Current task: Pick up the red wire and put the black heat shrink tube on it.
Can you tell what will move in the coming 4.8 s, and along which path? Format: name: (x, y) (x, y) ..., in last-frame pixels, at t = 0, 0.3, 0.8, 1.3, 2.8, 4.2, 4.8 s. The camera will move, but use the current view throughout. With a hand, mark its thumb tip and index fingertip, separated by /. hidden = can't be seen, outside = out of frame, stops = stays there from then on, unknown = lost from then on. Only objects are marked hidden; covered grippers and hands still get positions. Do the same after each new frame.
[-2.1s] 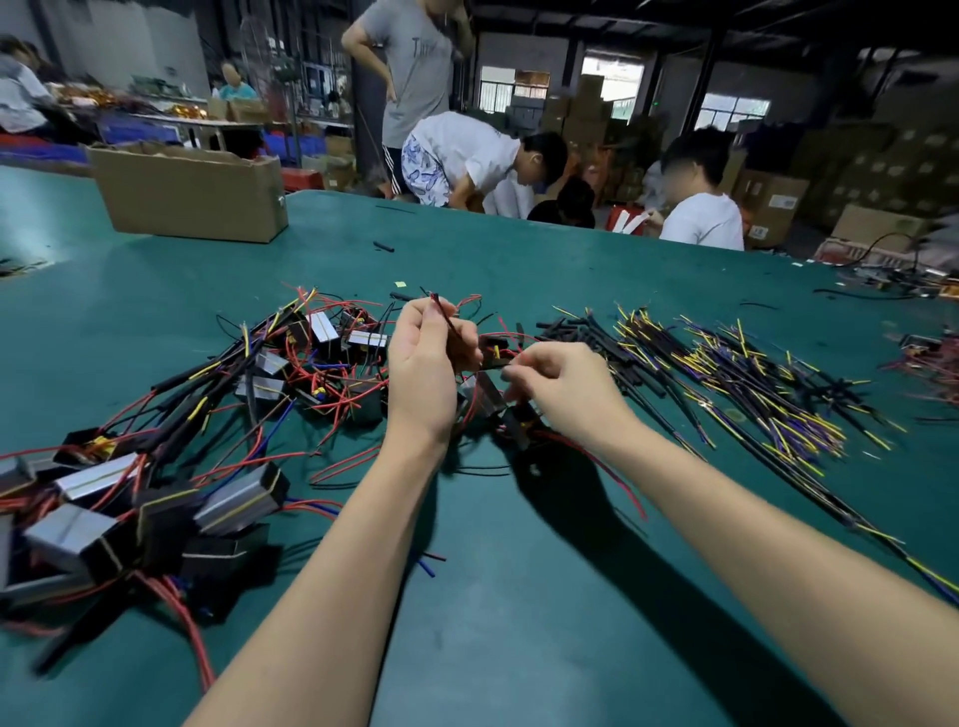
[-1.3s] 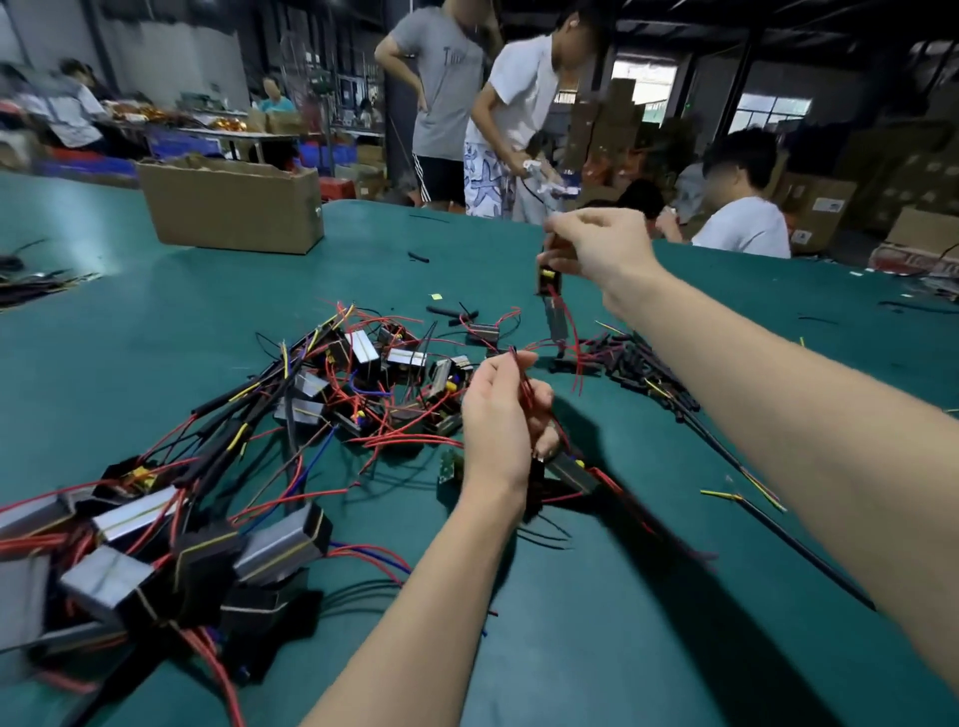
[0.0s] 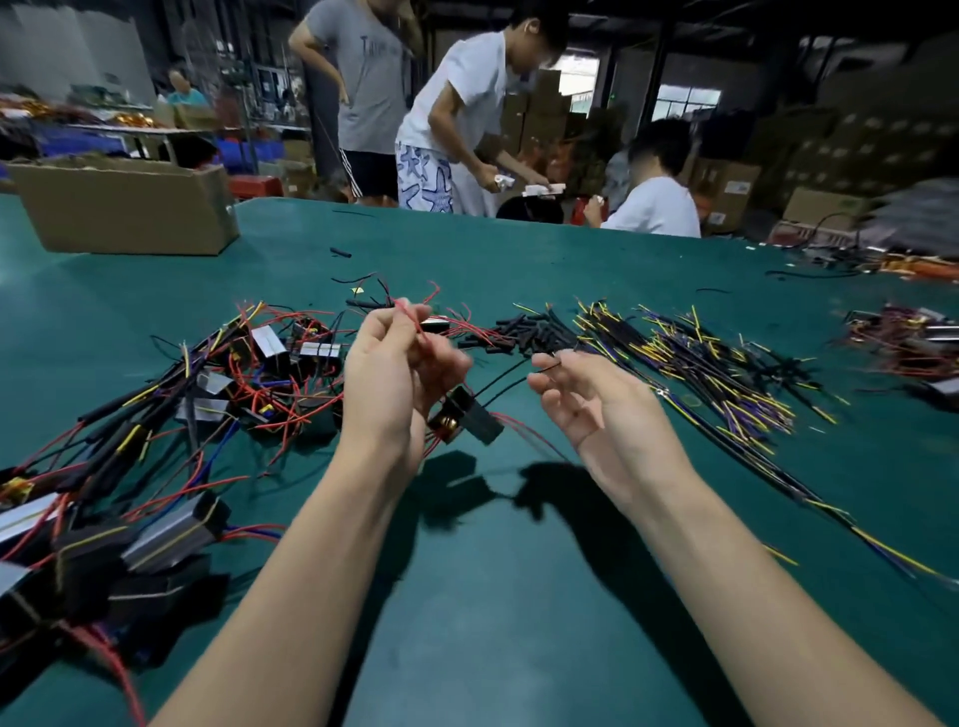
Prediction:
black driver module with red and black wires: (468, 417) (465, 423) (463, 459) (460, 496) (404, 444) (474, 458) (457, 447)
small circuit module with red wires: (444, 426) (398, 434) (314, 448) stops
black heat shrink tube: hidden hidden hidden hidden hidden (613, 345) (586, 372)
left hand: (407, 300)/(426, 316) (429, 308)/(469, 305) (455, 341)/(479, 354) (513, 384)/(528, 381) (489, 378)/(502, 363) (481, 367)/(491, 367) (519, 389)/(526, 391)
right hand: (555, 354)/(554, 356) (538, 368)/(534, 369) (553, 370)/(546, 377) (528, 377)/(527, 375) (593, 346)/(583, 351) (585, 345)/(582, 339) (615, 358)/(600, 365)

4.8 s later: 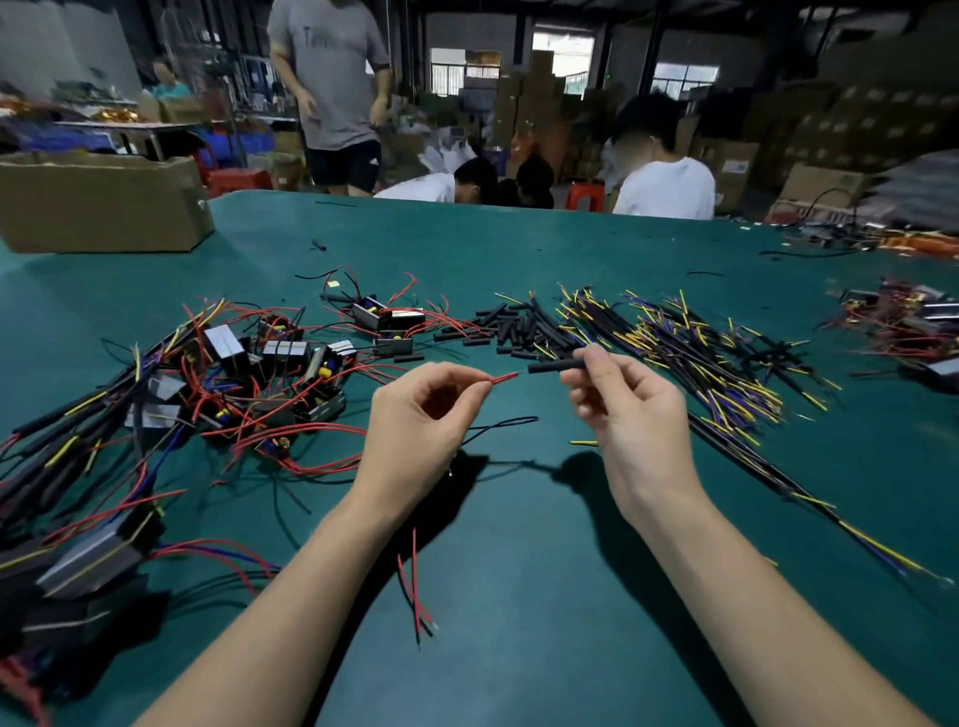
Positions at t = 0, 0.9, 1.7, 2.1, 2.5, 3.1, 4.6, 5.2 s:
black driver module with red and black wires: (419, 449) (387, 433) (390, 434) (388, 437) (378, 440) (367, 436) (431, 466) (389, 451)
black heat shrink tube: (556, 366) hidden (481, 407) (481, 417) (464, 402) (445, 395) (431, 388) (444, 395)
left hand: (486, 385)/(492, 388) (497, 375)/(502, 375) (521, 409)/(520, 405) (524, 436)/(509, 421) (517, 415)/(482, 404) (509, 410)/(467, 390) (466, 373)/(462, 380) (488, 403)/(466, 390)
right hand: (586, 350)/(570, 358) (502, 402)/(490, 407) (526, 390)/(522, 401) (524, 393)/(521, 407) (601, 332)/(595, 345) (589, 359)/(601, 352) (499, 401)/(493, 399) (508, 406)/(503, 414)

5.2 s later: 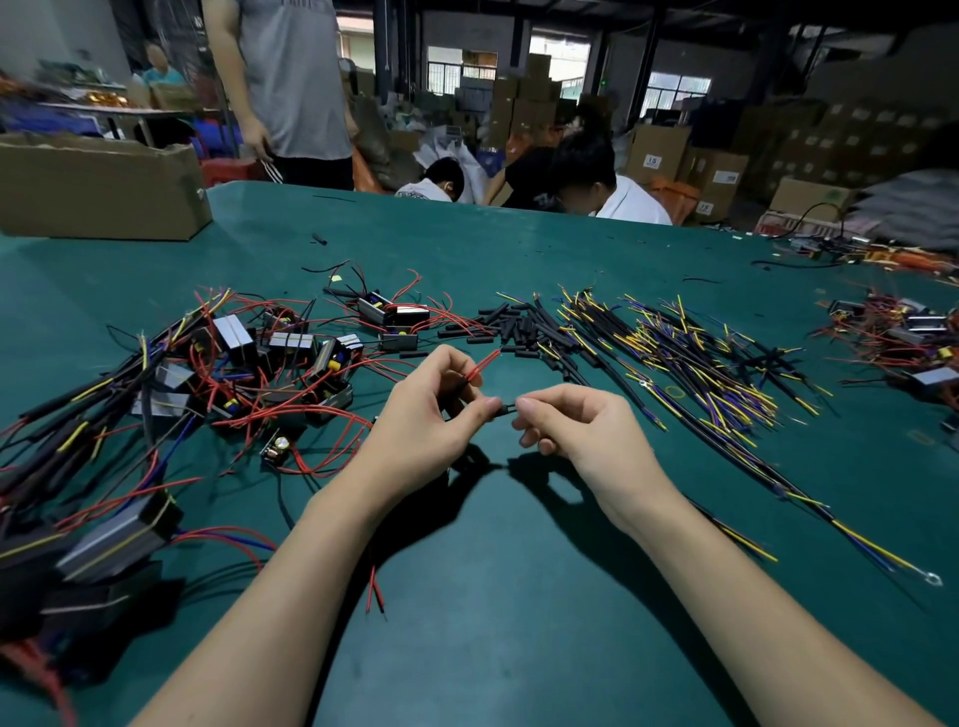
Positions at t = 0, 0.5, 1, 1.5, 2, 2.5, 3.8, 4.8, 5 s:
black driver module with red and black wires: (401, 444) (366, 431) (365, 433) (362, 434) (361, 434) (360, 440) (450, 464) (450, 466) (447, 471)
black sleeved cable with yellow and blue wires: hidden hidden hidden hidden hidden hidden (589, 386) (554, 439) (552, 430)
left hand: (499, 399)/(478, 386) (505, 407)/(505, 396) (493, 412)/(495, 422) (489, 409)/(490, 421) (487, 410)/(490, 422) (483, 397)/(485, 404) (500, 371)/(506, 384) (503, 384)/(510, 395) (511, 386)/(514, 398)
right hand: (518, 403)/(513, 410) (513, 405)/(512, 418) (515, 417)/(516, 431) (514, 407)/(524, 422) (504, 422)/(519, 425) (641, 389)/(645, 388) (543, 377)/(541, 422) (515, 390)/(514, 409) (522, 387)/(521, 401)

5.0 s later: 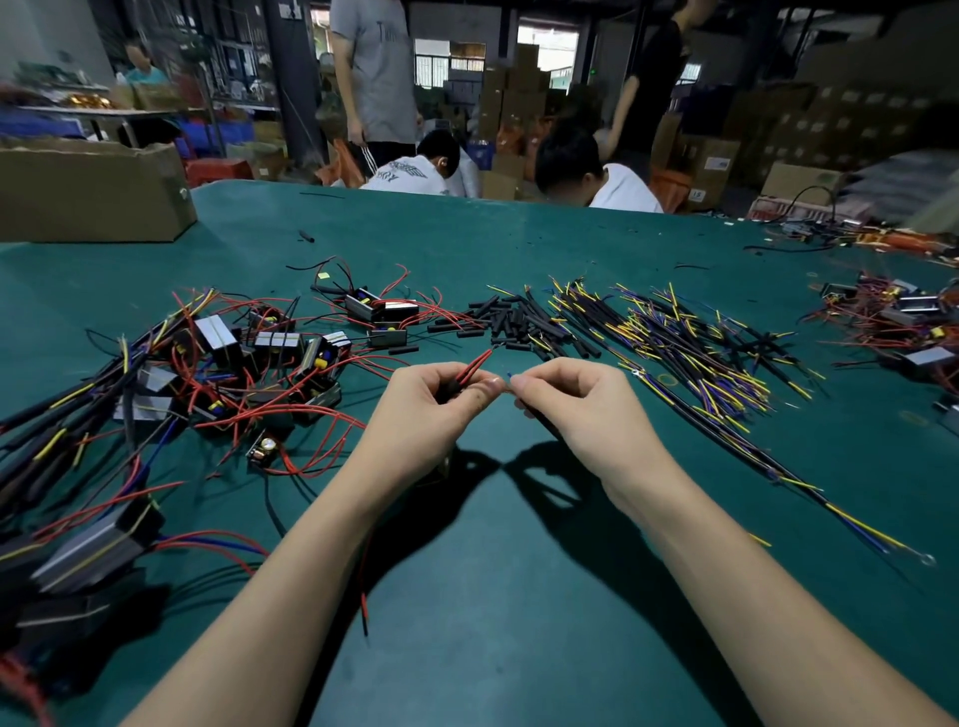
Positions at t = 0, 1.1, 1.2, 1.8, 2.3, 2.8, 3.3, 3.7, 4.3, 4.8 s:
black driver module with red and black wires: (437, 466) (435, 462) (436, 463) hidden hidden (354, 439) (396, 460) (429, 476) (428, 480) (421, 486)
black sleeved cable with yellow and blue wires: (542, 421) (545, 394) (546, 396) (550, 398) (557, 391) (557, 397) (547, 404) (551, 410) (569, 390) (564, 398)
left hand: (500, 378)/(503, 390) (498, 357)/(509, 357) (499, 361)/(510, 362) (494, 369)/(498, 382) (495, 366)/(508, 366) (503, 378)/(509, 375) (492, 363)/(501, 363) (493, 370)/(510, 365) (497, 372)/(501, 369) (501, 368)/(499, 383)
right hand: (511, 379)/(510, 393) (520, 365)/(519, 376) (519, 368)/(519, 378) (505, 380)/(508, 389) (505, 373)/(502, 377) (508, 376)/(510, 389) (508, 370)/(503, 379) (505, 385)/(501, 393) (513, 360)/(508, 368) (508, 371)/(504, 377)

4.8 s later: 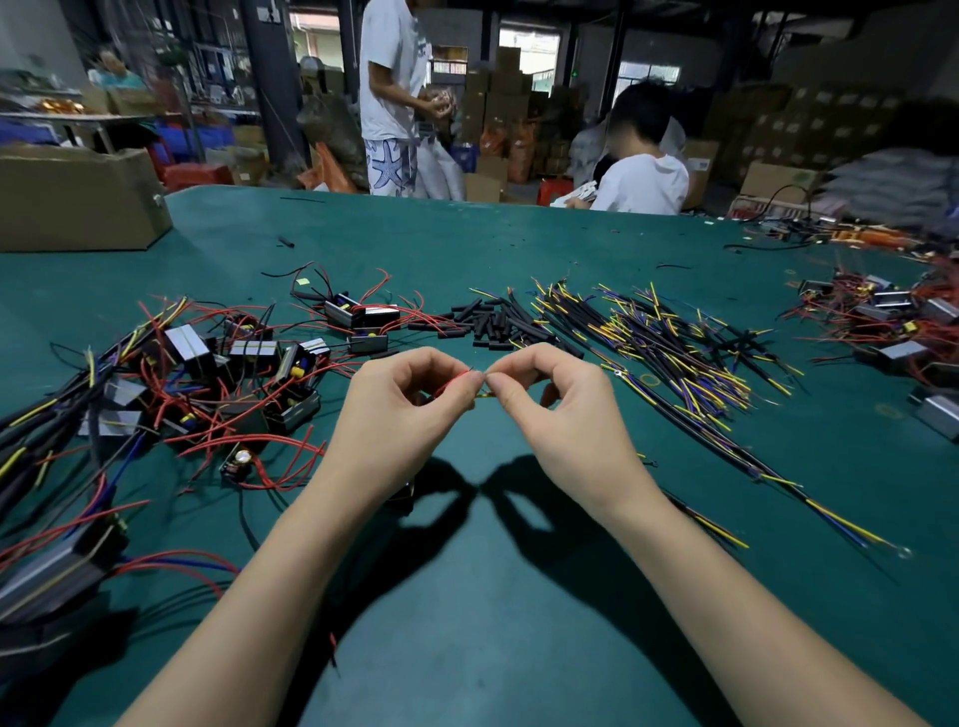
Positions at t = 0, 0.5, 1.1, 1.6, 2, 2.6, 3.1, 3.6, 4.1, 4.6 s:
black driver module with red and black wires: (402, 496) (389, 484) (318, 466) (315, 467) (311, 467) (312, 469) (311, 468) (305, 475) hidden hidden
black sleeved cable with yellow and blue wires: (545, 402) (517, 423) (521, 427) (518, 423) (522, 430) (524, 425) (522, 429) (525, 429) (530, 430) (540, 413)
left hand: (481, 374)/(480, 389) (465, 387)/(454, 404) (475, 396)/(479, 407) (473, 408)/(475, 419) (472, 402)/(471, 417) (480, 415)/(480, 408) (485, 408)/(480, 412) (486, 409)/(483, 420) (465, 406)/(474, 407) (463, 416)/(474, 422)
right hand: (489, 376)/(484, 382) (480, 391)/(482, 399) (497, 399)/(501, 412) (490, 409)/(488, 415) (490, 411)/(494, 417) (493, 411)/(488, 417) (494, 415)/(495, 422) (495, 413)/(493, 417) (490, 426)/(496, 420) (494, 393)/(491, 403)

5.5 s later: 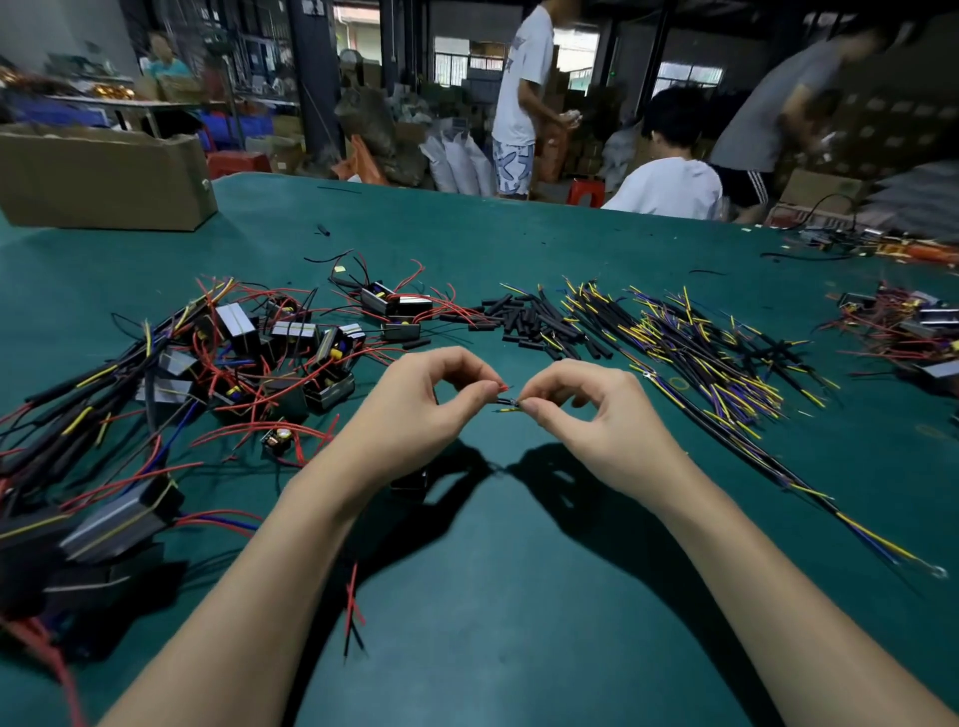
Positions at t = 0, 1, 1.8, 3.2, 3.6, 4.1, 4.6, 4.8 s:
black driver module with red and black wires: (408, 483) (347, 440) (346, 445) (351, 449) (351, 444) (354, 457) (344, 450) (406, 491)
left hand: (496, 385)/(500, 393) (506, 388)/(511, 398) (506, 390)/(509, 407) (517, 399)/(514, 411) (516, 415)/(517, 412) (502, 397)/(495, 422) (501, 383)/(501, 398) (491, 385)/(504, 401)

